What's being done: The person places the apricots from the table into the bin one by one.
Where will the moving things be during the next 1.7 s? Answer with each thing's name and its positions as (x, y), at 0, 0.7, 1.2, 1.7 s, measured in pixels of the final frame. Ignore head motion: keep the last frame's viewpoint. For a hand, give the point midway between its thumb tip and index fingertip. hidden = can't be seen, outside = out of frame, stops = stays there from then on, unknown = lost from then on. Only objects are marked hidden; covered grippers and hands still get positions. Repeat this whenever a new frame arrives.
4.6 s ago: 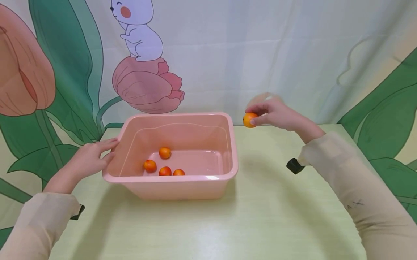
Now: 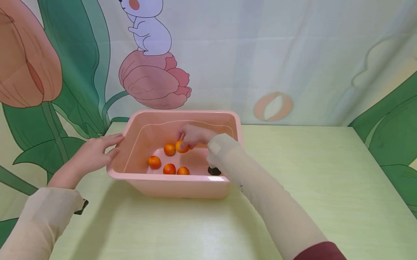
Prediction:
orange apricot: (182, 147) (184, 154) (184, 155) (193, 151)
right hand: (181, 144) (180, 151) stops

